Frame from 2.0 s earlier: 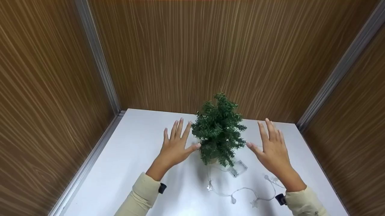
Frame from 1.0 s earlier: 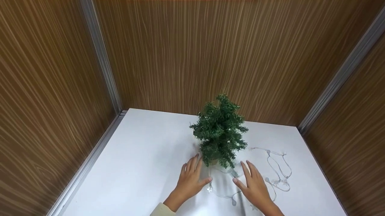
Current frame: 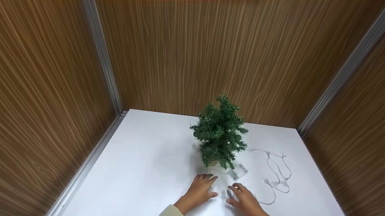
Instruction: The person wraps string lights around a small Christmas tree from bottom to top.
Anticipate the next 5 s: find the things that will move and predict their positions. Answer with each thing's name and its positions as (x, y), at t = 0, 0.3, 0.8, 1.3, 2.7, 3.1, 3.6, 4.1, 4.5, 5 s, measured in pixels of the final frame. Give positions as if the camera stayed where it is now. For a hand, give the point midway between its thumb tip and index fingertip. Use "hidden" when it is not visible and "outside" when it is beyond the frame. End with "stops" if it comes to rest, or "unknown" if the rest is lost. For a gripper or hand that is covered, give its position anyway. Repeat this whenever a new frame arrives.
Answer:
string lights with star and globe bulbs: (267, 182) (267, 182) (267, 181) (266, 181) (251, 178) (255, 172) (259, 159) (259, 151) (262, 148) (259, 153)
left hand: (220, 184) (220, 192) (220, 193) (213, 185) (204, 157) (204, 149) (205, 142) stops
right hand: (230, 192) (231, 199) (232, 197) (235, 193) (249, 178) (258, 172) (267, 159) (270, 149) (274, 147) (270, 152)

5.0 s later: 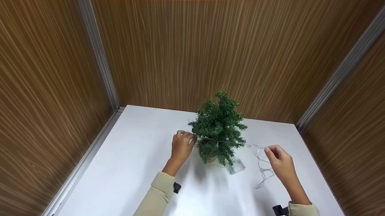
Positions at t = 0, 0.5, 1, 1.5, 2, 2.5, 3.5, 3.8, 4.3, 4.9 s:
string lights with star and globe bulbs: (259, 150) (263, 155) (262, 159) (265, 156) (265, 147) (263, 146) (263, 150) (262, 150) (268, 149) (281, 153)
left hand: (200, 137) (203, 138) (203, 139) (203, 139) (203, 138) (214, 139) (268, 142) (266, 142) (264, 140) (264, 135)
right hand: (269, 149) (275, 154) (275, 159) (277, 153) (275, 146) (273, 143) (271, 143) (269, 146) (279, 152) (289, 159)

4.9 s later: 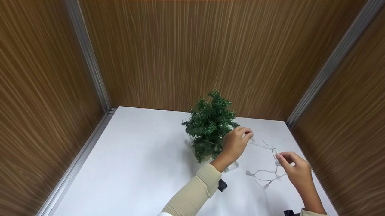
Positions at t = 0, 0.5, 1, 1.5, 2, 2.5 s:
string lights with star and globe bulbs: (273, 149) (272, 150) (272, 150) (273, 150) (275, 153) (283, 149)
right hand: (280, 154) (282, 159) (288, 164) (299, 169) (305, 160) (302, 138)

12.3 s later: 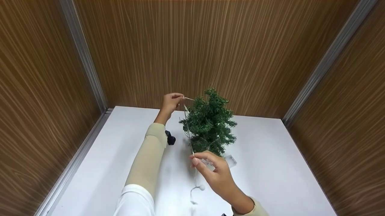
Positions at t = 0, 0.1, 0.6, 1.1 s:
left hand: (187, 95) (186, 95) (184, 95) (188, 84)

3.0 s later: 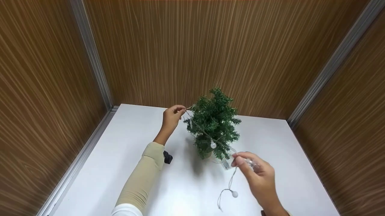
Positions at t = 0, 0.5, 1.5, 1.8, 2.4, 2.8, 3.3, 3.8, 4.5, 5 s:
string lights with star and globe bulbs: (199, 127) (210, 126) (198, 131) (197, 132) (207, 133) (214, 132) (221, 130) (219, 131) (225, 133) (227, 131)
left hand: (189, 107) (191, 110) (190, 112) (189, 110) (192, 115) (193, 115) (193, 116) (190, 115) (192, 117) (214, 118)
right hand: (239, 157) (257, 150) (231, 174) (227, 176) (252, 165) (265, 153) (279, 140) (273, 141) (287, 137) (285, 128)

